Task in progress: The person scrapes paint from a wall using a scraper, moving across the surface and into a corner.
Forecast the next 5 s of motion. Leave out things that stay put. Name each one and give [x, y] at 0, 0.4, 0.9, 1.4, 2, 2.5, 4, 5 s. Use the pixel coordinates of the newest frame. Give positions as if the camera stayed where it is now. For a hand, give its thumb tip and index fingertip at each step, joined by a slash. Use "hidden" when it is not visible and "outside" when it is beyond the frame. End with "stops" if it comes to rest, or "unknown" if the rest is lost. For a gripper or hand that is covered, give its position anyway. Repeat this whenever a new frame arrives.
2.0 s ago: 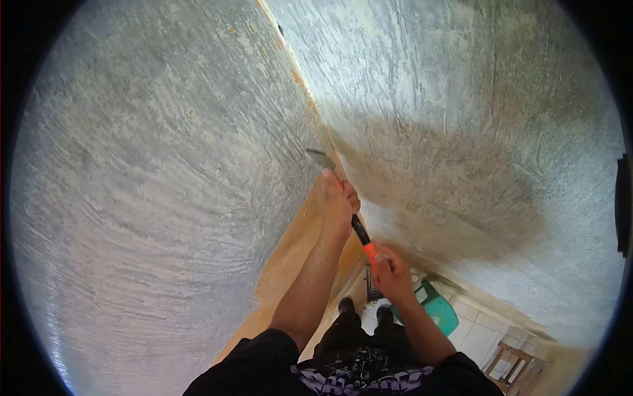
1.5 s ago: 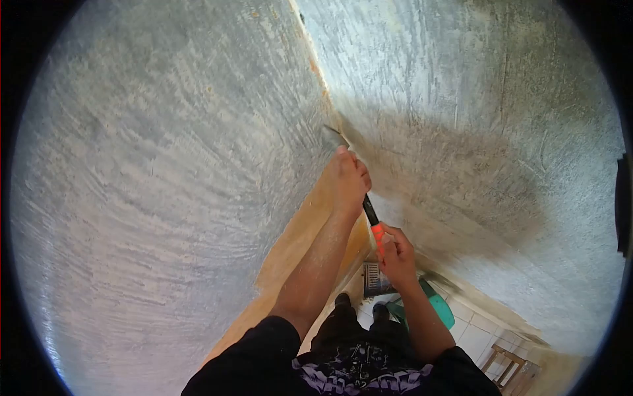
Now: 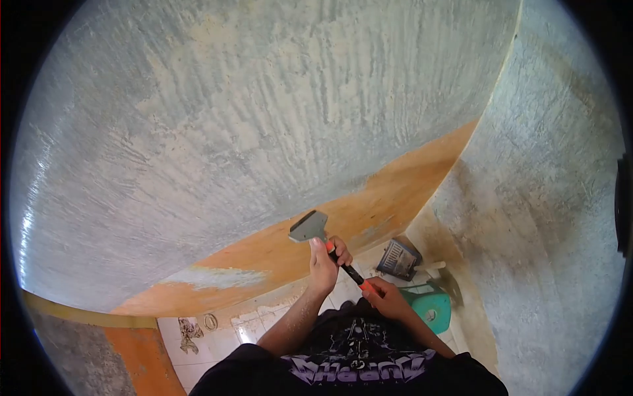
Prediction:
paint scraper with black and orange handle: [342, 263] [368, 245] [353, 241] [352, 236] [352, 235] [357, 235] [364, 234] [370, 230]
left hand: [314, 238]/[335, 236] [350, 211]/[371, 213] [350, 199]/[361, 217] [355, 193]/[362, 212] [357, 192]/[363, 211] [361, 191]/[369, 210] [367, 188]/[375, 207] [373, 185]/[379, 203]
right hand: [365, 293]/[363, 286] [381, 280]/[375, 274] [357, 278]/[350, 268] [350, 273]/[344, 265] [352, 273]/[340, 267] [357, 274]/[344, 267] [366, 272]/[350, 269] [372, 267]/[357, 264]

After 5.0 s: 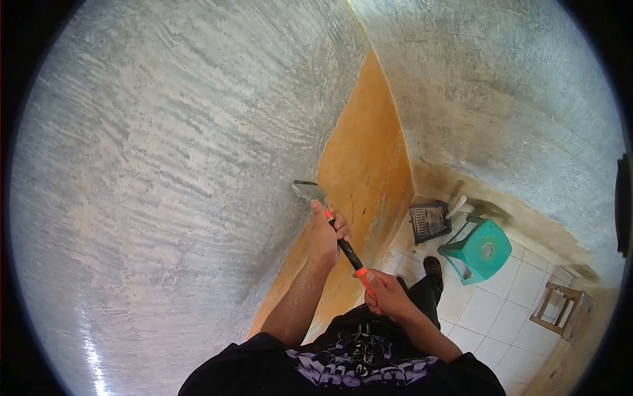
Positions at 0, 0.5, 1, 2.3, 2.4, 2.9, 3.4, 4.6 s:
paint scraper with black and orange handle: [341, 241] [345, 228] [343, 225] [348, 227] [349, 226] [350, 225] [353, 211] [356, 201]
left hand: [311, 200]/[332, 211] [315, 189]/[337, 198] [315, 181]/[335, 193] [317, 188]/[338, 199] [316, 188]/[338, 199] [316, 187]/[338, 198] [320, 171]/[342, 183] [325, 160]/[346, 175]
right hand: [369, 272]/[356, 277] [372, 263]/[358, 269] [369, 259]/[355, 267] [374, 269]/[373, 257] [374, 268]/[373, 257] [377, 267]/[376, 255] [379, 256]/[376, 243] [385, 249]/[380, 234]

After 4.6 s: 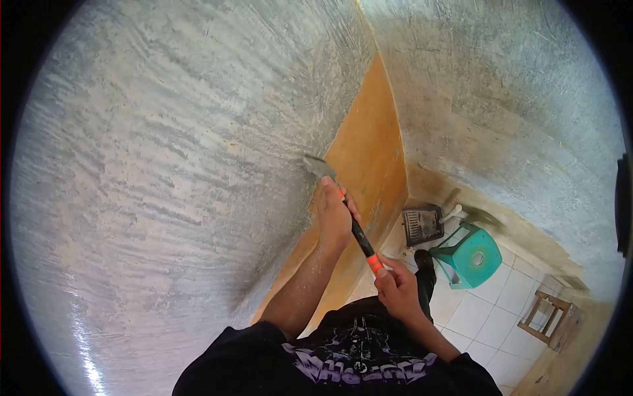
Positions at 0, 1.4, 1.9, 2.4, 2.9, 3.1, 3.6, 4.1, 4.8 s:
paint scraper with black and orange handle: [353, 223] [358, 212] [365, 202] [372, 185] [385, 165] [382, 166] [395, 137] [398, 138] [401, 126]
left hand: [323, 178]/[344, 194] [328, 166]/[349, 182] [334, 155]/[355, 171] [341, 138]/[361, 156] [354, 117]/[372, 133] [353, 119]/[370, 136] [366, 89]/[383, 108] [367, 91]/[384, 109] [370, 83]/[387, 100]
right hand: [380, 272]/[376, 256] [384, 261]/[381, 245] [389, 253]/[385, 237] [398, 236]/[392, 220] [410, 210]/[403, 199] [408, 214]/[401, 201] [419, 189]/[411, 179] [424, 184]/[417, 174] [429, 171]/[421, 163]

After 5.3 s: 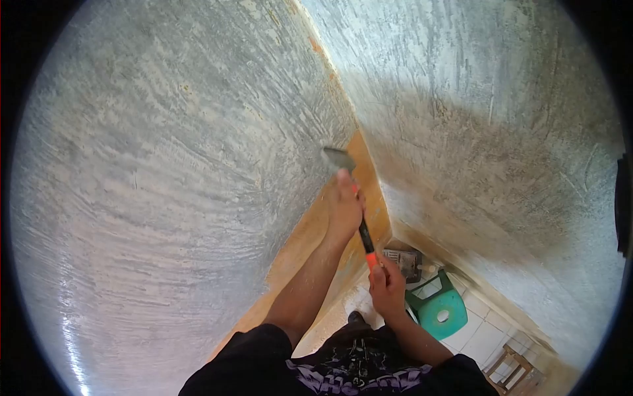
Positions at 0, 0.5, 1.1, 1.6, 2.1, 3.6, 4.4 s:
paint scraper with black and orange handle: [361, 222] [368, 220] [373, 210] [373, 210] [380, 204] [308, 386] [313, 311]
left hand: [342, 171]/[358, 192] [345, 169]/[362, 188] [353, 154]/[366, 178] [352, 155]/[367, 182] [360, 148]/[369, 166] [266, 383]/[281, 381] [268, 307]/[288, 303]
right hand: [375, 270]/[375, 255] [382, 267]/[382, 251] [385, 260]/[382, 247] [389, 254]/[387, 238] [395, 247]/[390, 232] [342, 388]/[342, 386] [349, 313]/[353, 318]

